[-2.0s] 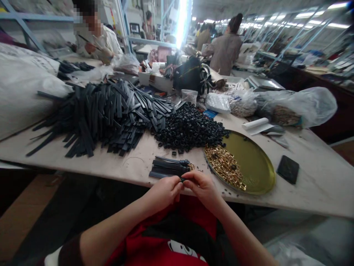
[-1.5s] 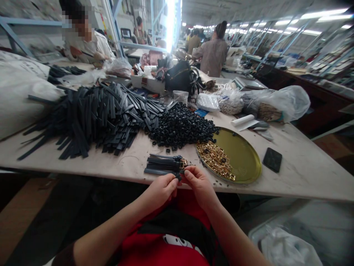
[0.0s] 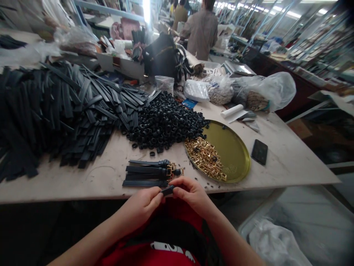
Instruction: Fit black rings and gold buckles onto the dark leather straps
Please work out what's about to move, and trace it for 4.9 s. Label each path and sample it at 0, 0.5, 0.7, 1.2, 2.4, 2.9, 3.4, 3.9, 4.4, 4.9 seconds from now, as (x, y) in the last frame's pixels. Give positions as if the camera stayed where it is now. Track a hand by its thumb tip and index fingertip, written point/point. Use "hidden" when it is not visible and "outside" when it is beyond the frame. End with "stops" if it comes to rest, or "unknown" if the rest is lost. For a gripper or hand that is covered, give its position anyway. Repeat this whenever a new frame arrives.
dark leather strap: (167, 191) (177, 203) (168, 189) (174, 176) (169, 206) (164, 192) (163, 188) (168, 209) (156, 180) (153, 172)
gold buckle: hidden hidden hidden hidden (166, 208) (157, 197) (156, 190) (160, 211) hidden hidden
left hand: (164, 194)/(165, 205) (169, 214)/(172, 188) (166, 198)/(168, 200) (172, 181)/(168, 192) (164, 220)/(168, 220) (162, 201)/(160, 208) (161, 193)/(158, 200) (166, 214)/(156, 226) (156, 184)/(154, 189) (151, 168)/(150, 175)
right hand: (172, 190)/(169, 186) (171, 216)/(168, 206) (189, 181)/(187, 175) (202, 162)/(202, 163) (172, 208)/(172, 201) (163, 198)/(164, 197) (164, 192)/(165, 192) (163, 212)/(167, 210) (172, 154)/(170, 156) (168, 149)/(168, 151)

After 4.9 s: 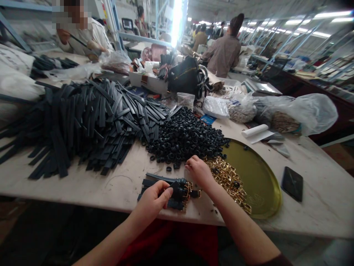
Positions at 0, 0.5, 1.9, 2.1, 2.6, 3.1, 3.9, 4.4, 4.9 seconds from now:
dark leather strap: (174, 192) (182, 210) (181, 213) (181, 217) (188, 258) (185, 249) (183, 263) (186, 265) (181, 265)
gold buckle: hidden hidden (179, 215) (181, 216) (193, 249) hidden hidden hidden hidden
small black ring: (186, 166) (190, 205) (185, 212) (184, 217) hidden hidden hidden hidden hidden
left hand: (173, 188)/(170, 195) (185, 214)/(182, 222) (181, 218)/(184, 209) (180, 219)/(181, 210) (190, 255)/(183, 244) (189, 264)/(186, 250) outside/(183, 258) outside/(186, 259) outside
right hand: (188, 166)/(187, 169) (193, 207)/(193, 207) (190, 208)/(188, 207) (193, 216)/(187, 215) (197, 265)/(191, 257) (191, 246)/(192, 239) outside outside/(184, 265) outside/(178, 265)

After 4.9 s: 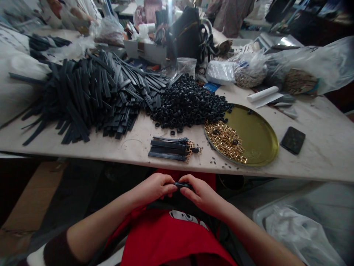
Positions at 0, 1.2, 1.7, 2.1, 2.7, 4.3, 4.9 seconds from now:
dark leather strap: (181, 185) (178, 176) (179, 182) (178, 177) (176, 150) (164, 150) (164, 150)
dark leather strap: hidden hidden hidden hidden hidden (141, 146) (171, 166)
left hand: (177, 188)/(173, 195) (174, 177)/(170, 186) (175, 186)/(174, 190) (174, 178)/(172, 181) (169, 151)/(170, 150) (101, 137)/(94, 139) (147, 160)/(143, 161)
right hand: (183, 189)/(179, 185) (183, 178)/(177, 169) (181, 185)/(175, 178) (181, 179)/(173, 171) (186, 150)/(187, 146) (183, 160)/(179, 151) unknown

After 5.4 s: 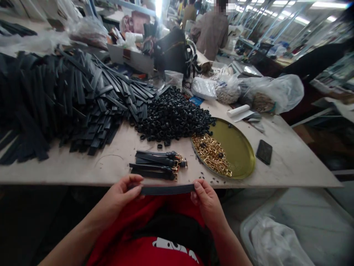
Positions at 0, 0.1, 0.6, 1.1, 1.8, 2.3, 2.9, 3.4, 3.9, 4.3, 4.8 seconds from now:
dark leather strap: (166, 190) (172, 199) (170, 177) (168, 187) (171, 196) (173, 178) (178, 178) (174, 173) (169, 179) (165, 170) (167, 176)
gold buckle: hidden hidden hidden hidden hidden hidden hidden (201, 158) (176, 186) (176, 183) (175, 181)
small black ring: hidden hidden hidden (199, 147) (174, 193) hidden hidden hidden hidden hidden hidden
left hand: (142, 191)/(141, 185) (153, 206)/(155, 201) (171, 179)/(171, 189) (175, 178)/(179, 184) (172, 199)/(172, 211) (171, 184)/(171, 186) (177, 181)/(170, 190) (174, 183)/(173, 187) (173, 190)/(171, 189) (164, 178)/(165, 184) (170, 182)/(171, 185)
right hand: (197, 183)/(194, 188) (195, 181)/(195, 187) (209, 146)/(208, 146) (200, 148)/(197, 146) (176, 196)/(175, 189) (190, 175)/(191, 163) (206, 150)/(207, 152) (200, 160)/(200, 164) (175, 193)/(173, 193) (179, 180)/(175, 183) (178, 179)/(174, 181)

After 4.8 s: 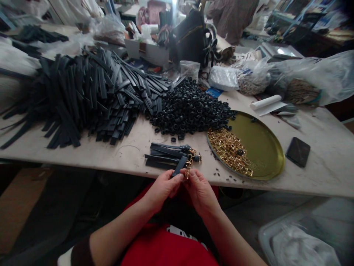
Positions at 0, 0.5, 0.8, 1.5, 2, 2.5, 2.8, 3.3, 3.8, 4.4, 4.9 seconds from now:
dark leather strap: (179, 168) (175, 170) (174, 175) (180, 176) (186, 182) (187, 185) (189, 187) (187, 194) (187, 187) (181, 165) (181, 165)
gold buckle: (188, 173) (186, 175) (187, 180) (187, 183) (182, 183) (182, 189) (182, 192) (181, 196) (180, 187) hidden hidden
left hand: (182, 173)/(183, 177) (183, 177)/(184, 180) (184, 184)/(184, 184) (181, 184)/(184, 183) (182, 188)/(184, 190) (182, 191)/(181, 195) (183, 194)/(181, 199) (186, 201)/(178, 209) (185, 192)/(175, 195) (183, 165)/(179, 175) (182, 166)/(179, 174)
right hand: (190, 171)/(186, 172) (190, 181)/(187, 184) (186, 194)/(187, 188) (189, 184)/(189, 178) (184, 185)/(184, 180) (188, 185)/(186, 189) (191, 187)/(189, 191) (185, 198)/(188, 199) (186, 189)/(188, 192) (215, 130)/(214, 130) (205, 129)/(207, 131)

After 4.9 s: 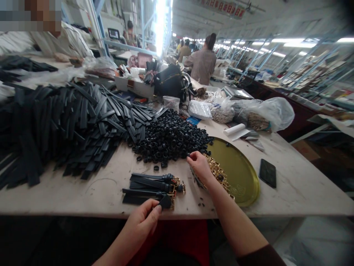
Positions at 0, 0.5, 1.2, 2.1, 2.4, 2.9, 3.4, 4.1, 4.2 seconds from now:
dark leather strap: (163, 203) (164, 206) (162, 220) (160, 244) (162, 255) (163, 242) (162, 248) outside (160, 254)
gold buckle: hidden hidden hidden hidden (165, 246) (178, 232) (175, 239) (174, 261) (174, 253)
small black ring: (189, 155) (175, 206) (166, 219) hidden hidden hidden hidden hidden hidden
left hand: (164, 205)/(162, 214) (163, 213)/(164, 216) (161, 223)/(163, 231) (160, 244)/(158, 230) (161, 250)/(157, 245) (163, 255)/(170, 233) (166, 258)/(170, 236) outside (162, 261)/outside
right hand: (188, 159)/(190, 160) (178, 205)/(175, 199) (168, 221)/(166, 204) (166, 242)/(161, 236) (166, 253)/(166, 251) (169, 235)/(169, 230) (168, 239)/(168, 237) (166, 264)/(159, 251) (167, 255)/(160, 242)

